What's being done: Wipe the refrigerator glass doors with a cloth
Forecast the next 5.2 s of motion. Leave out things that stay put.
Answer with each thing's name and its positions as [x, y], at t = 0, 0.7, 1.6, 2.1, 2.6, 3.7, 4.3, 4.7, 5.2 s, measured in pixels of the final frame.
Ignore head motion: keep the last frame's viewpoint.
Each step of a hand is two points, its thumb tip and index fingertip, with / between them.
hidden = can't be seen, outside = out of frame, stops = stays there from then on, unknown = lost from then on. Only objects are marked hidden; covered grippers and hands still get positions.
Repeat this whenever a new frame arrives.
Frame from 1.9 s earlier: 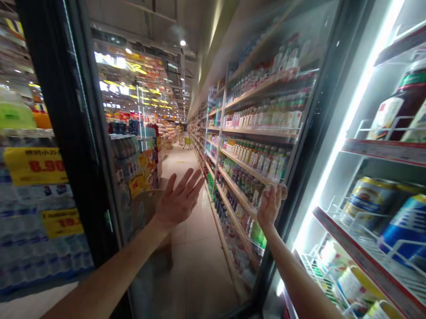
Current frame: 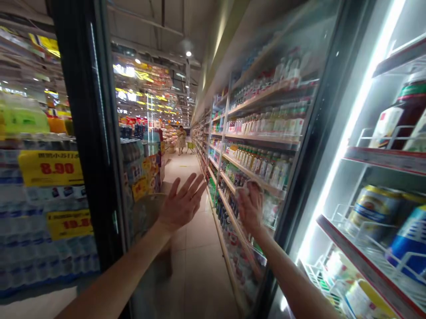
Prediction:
crumpled light cleaning cloth: [250, 190] [276, 169] [249, 179] [219, 208] [221, 213] [255, 197] [274, 186] [264, 181] [268, 166]
right hand: [242, 202]/[239, 190] [275, 171]/[284, 160] [243, 189]/[238, 178] [220, 215]/[210, 206] [221, 221]/[215, 210] [251, 204]/[251, 190] [268, 192]/[271, 178] [256, 187]/[256, 174] [262, 173]/[264, 160]

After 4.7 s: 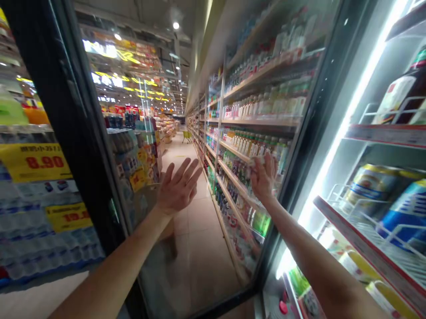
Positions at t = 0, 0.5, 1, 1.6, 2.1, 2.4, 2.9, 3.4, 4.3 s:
crumpled light cleaning cloth: [262, 165] [266, 150] [263, 141] [277, 135] [263, 127] [247, 121] [245, 112] [244, 92] [296, 101]
left hand: [194, 183]/[204, 168] [193, 182]/[202, 168] [193, 182]/[202, 168] [190, 159]/[191, 139] stops
right hand: [254, 172]/[254, 159] [261, 157]/[263, 143] [258, 149]/[258, 135] [273, 141]/[276, 128] [254, 136]/[255, 120] [242, 131]/[241, 114] [237, 124]/[236, 105] [239, 106]/[237, 86] [286, 104]/[293, 88]

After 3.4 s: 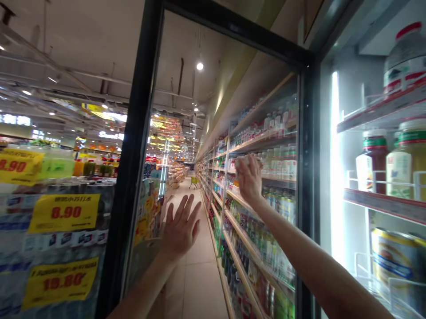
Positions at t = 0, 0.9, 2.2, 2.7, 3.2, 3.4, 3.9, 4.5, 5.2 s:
crumpled light cleaning cloth: [245, 164] [288, 168] [240, 183] [200, 168] [217, 167] [215, 168] [221, 173] [201, 159] [202, 156]
left hand: [200, 220]/[202, 202] [199, 220]/[202, 203] [244, 198]/[245, 192] [208, 184]/[209, 172] [223, 183]/[224, 172] [223, 179]/[226, 172] [223, 182]/[225, 169] [202, 167]/[206, 154] [208, 170]/[211, 156]
right hand: [242, 173]/[239, 160] [280, 169]/[283, 158] [251, 189]/[262, 173] [247, 192]/[253, 175] [249, 180]/[254, 164] [250, 180]/[254, 164] [251, 181]/[256, 166] stops

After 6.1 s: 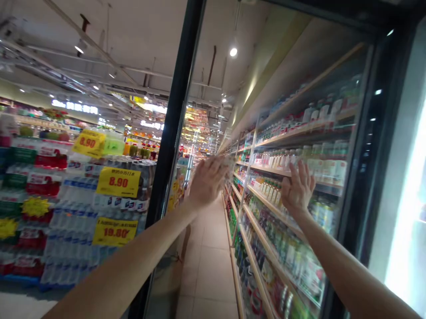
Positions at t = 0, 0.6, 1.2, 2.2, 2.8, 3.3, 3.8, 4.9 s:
crumpled light cleaning cloth: [220, 166] [245, 190] [254, 181] [251, 191] [212, 150] [211, 146] [212, 143] [248, 163]
left hand: [222, 180]/[228, 169] [240, 202]/[249, 192] [256, 195]/[264, 184] [246, 205]/[256, 201] [219, 162]/[224, 149] [217, 162]/[221, 148] [216, 157]/[219, 143] [246, 178]/[252, 167]

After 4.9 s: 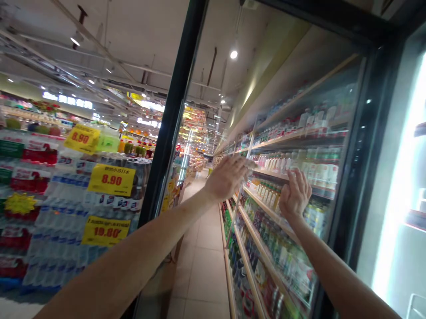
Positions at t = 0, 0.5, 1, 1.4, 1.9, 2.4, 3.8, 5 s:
crumpled light cleaning cloth: [245, 165] [239, 177] [246, 188] [237, 170] [248, 186] [254, 180] [228, 195] [242, 175]
left hand: [242, 180]/[248, 169] [237, 189]/[245, 179] [239, 198]/[249, 189] [233, 182]/[240, 170] [244, 200]/[252, 189] [256, 194]/[262, 184] [218, 204]/[230, 193] [239, 190]/[247, 171]
right hand: [285, 185]/[287, 171] [284, 185]/[287, 171] [284, 186]/[287, 171] [284, 186]/[287, 171] [285, 186]/[288, 172] [290, 193]/[293, 179] [287, 192]/[293, 178] [281, 192]/[287, 177]

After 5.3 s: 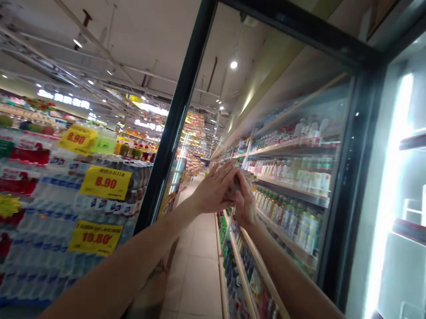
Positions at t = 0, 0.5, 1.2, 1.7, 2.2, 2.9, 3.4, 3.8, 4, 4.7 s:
crumpled light cleaning cloth: [238, 182] [299, 179] [303, 178] [312, 163] [315, 175] [273, 197] [250, 206] [269, 211] [283, 218] [297, 239]
left hand: [234, 198]/[238, 169] [213, 178]/[218, 160] [213, 178]/[216, 159] [214, 178]/[216, 159] [213, 178]/[215, 159] [212, 181]/[216, 162] [213, 192]/[215, 174] [212, 198]/[215, 179] [211, 204]/[214, 186] [210, 207]/[213, 189]
right hand: [236, 194]/[238, 173] [291, 179]/[301, 170] [298, 183]/[308, 172] [309, 162]/[318, 154] [308, 175]/[317, 165] [272, 207]/[274, 192] [245, 217]/[246, 200] [263, 218]/[270, 202] [278, 226]/[284, 210] [293, 240]/[306, 229]

